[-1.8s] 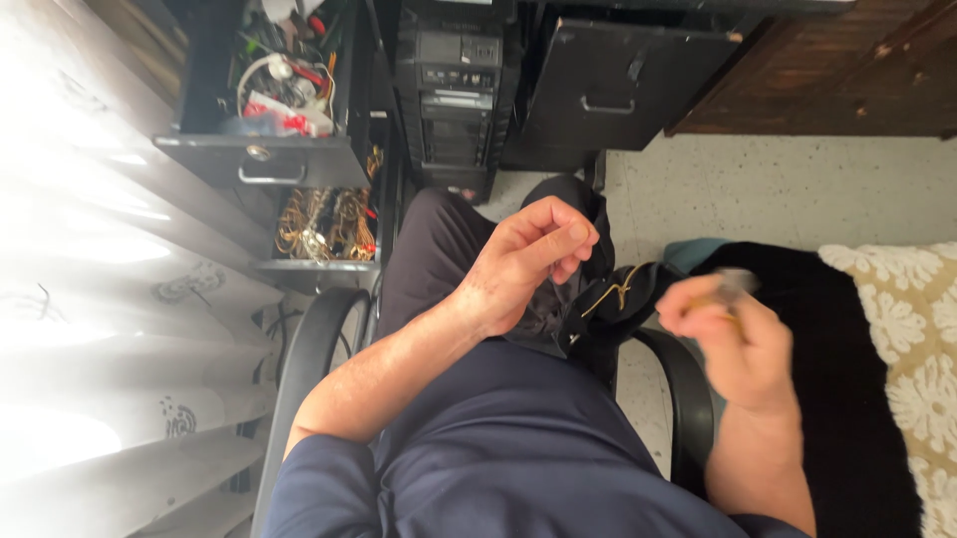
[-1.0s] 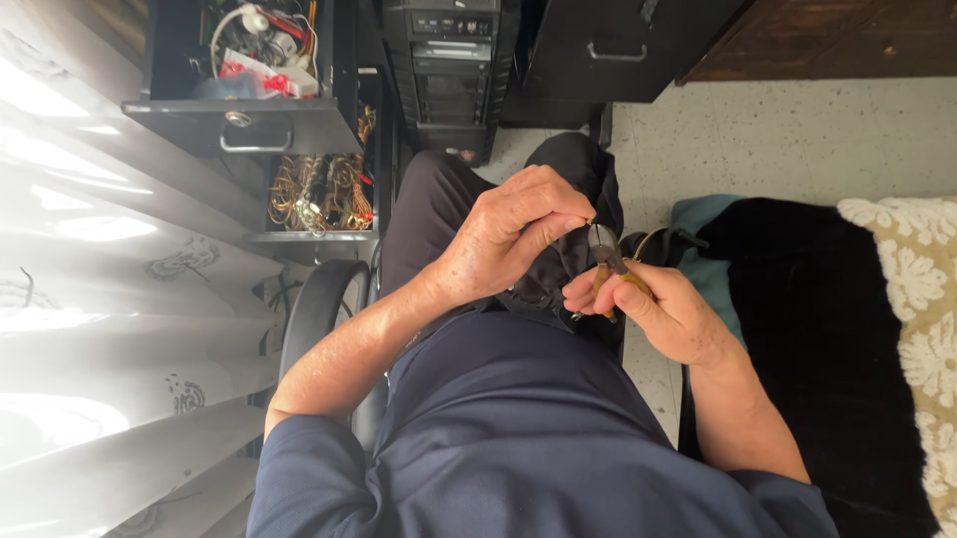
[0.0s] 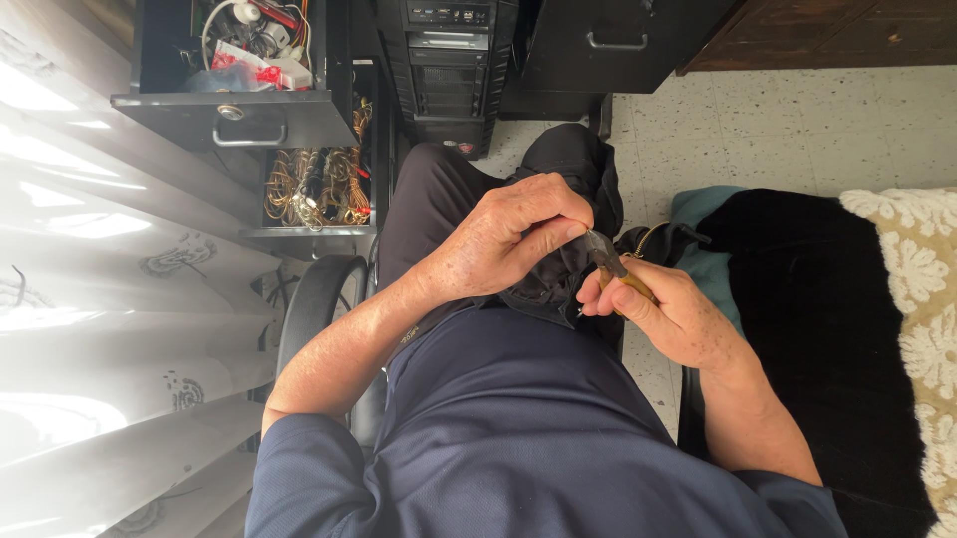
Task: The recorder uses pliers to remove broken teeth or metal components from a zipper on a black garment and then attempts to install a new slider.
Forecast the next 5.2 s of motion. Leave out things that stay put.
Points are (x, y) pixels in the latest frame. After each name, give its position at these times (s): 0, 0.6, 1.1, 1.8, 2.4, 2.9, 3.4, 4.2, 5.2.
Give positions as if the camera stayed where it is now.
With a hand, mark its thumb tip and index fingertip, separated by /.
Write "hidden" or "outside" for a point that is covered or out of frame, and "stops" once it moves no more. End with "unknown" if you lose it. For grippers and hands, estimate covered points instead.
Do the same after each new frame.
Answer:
left hand: (580, 229)/(586, 226) (579, 227)/(585, 224) (578, 226)/(582, 225) (578, 225)/(582, 226) (579, 229)/(587, 230) (581, 228)/(583, 230) (581, 230)/(583, 232) (581, 233)/(585, 236) (601, 253)/(605, 216)
right hand: (616, 290)/(601, 305) (621, 287)/(602, 303) (618, 290)/(606, 311) (620, 290)/(608, 310) (622, 295)/(607, 315) (622, 291)/(608, 312) (616, 291)/(599, 296) (610, 284)/(603, 295) (628, 282)/(622, 318)

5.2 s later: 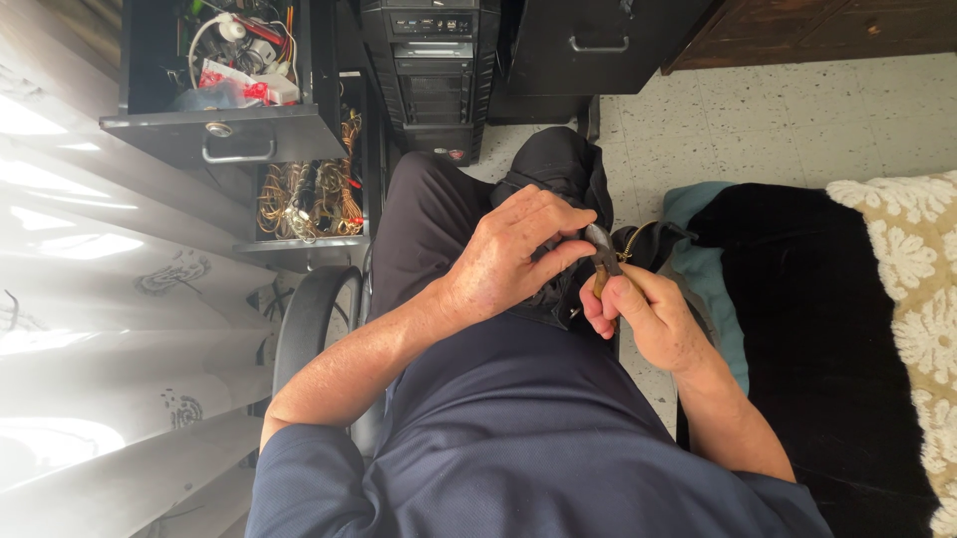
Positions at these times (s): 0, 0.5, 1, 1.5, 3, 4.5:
yellow-handled pliers: (606, 257) (601, 259) (601, 260) (602, 266) (629, 276) (696, 288)
left hand: (589, 253)/(591, 216) (585, 252)/(586, 220) (584, 255)/(584, 222) (572, 231)/(584, 229) (574, 216)/(573, 220) (645, 245)/(645, 252)
right hand: (618, 280)/(615, 316) (611, 283)/(608, 316) (612, 283)/(611, 316) (621, 289)/(619, 323) (641, 300)/(639, 285) (644, 256)/(668, 251)

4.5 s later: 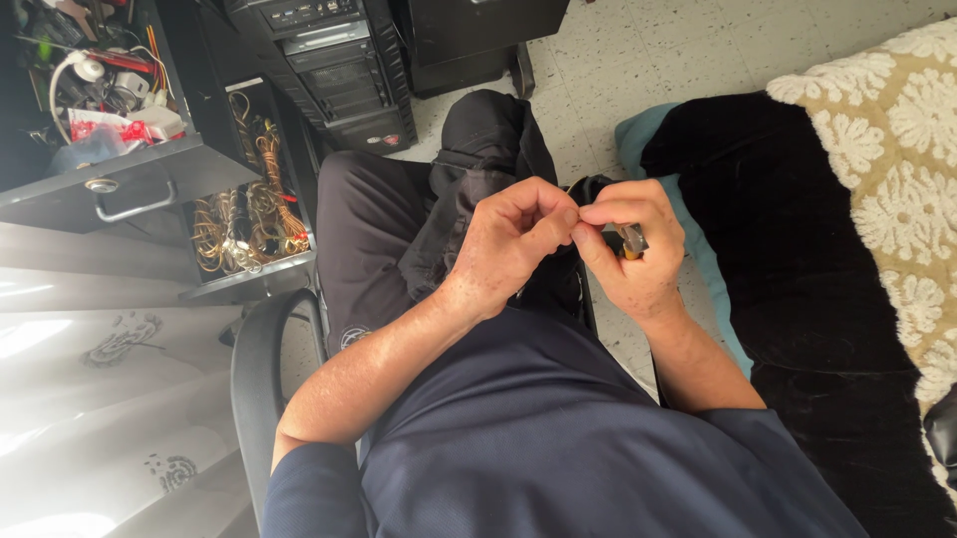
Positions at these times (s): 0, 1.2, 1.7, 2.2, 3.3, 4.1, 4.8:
yellow-handled pliers: (632, 242) (637, 238) (646, 228) (620, 255) (585, 275) (641, 207) (604, 215)
black garment with brass zipper: (481, 202) (481, 202) (533, 220) (522, 252) (508, 228) (535, 242) (528, 249)
left hand: (571, 211)/(574, 218) (584, 209)/(589, 209) (562, 253)/(551, 190) (551, 229)/(551, 228) (542, 248)/(551, 235) (563, 224)/(574, 209) (556, 224)/(567, 210)
right hand: (576, 222)/(595, 212) (589, 209)/(607, 203) (606, 220)/(616, 214) (582, 238)/(591, 236) (566, 251)/(571, 244) (601, 200)/(606, 196) (595, 213)/(592, 199)

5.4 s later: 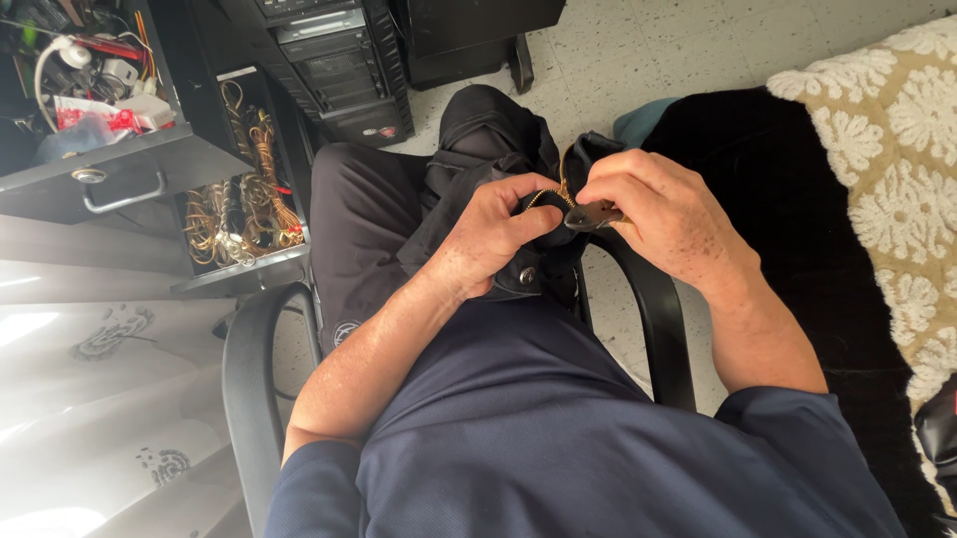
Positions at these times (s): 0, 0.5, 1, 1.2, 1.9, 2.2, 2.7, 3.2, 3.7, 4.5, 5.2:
black garment with brass zipper: (528, 242) (527, 238) (527, 238) (527, 239) (528, 240) (528, 241) (527, 243) (525, 245) (524, 242) (529, 218) (502, 228)
left hand: (558, 215)/(570, 205) (559, 210)/(571, 201) (559, 210)/(570, 202) (560, 209)/(571, 202) (561, 212)/(571, 205) (561, 212)/(571, 207) (562, 214)/(570, 211) (561, 216)/(570, 212) (558, 211)/(570, 207) (569, 229)/(565, 221) (531, 245)/(535, 229)
right hand: (593, 213)/(592, 194) (596, 210)/(591, 194) (586, 206)/(587, 196) (587, 208)/(587, 197) (585, 218)/(588, 201) (590, 219)/(589, 201) (582, 220)/(590, 203) (584, 223)/(590, 207) (581, 219)/(586, 210) (584, 233)/(584, 216) (580, 242)/(575, 234)

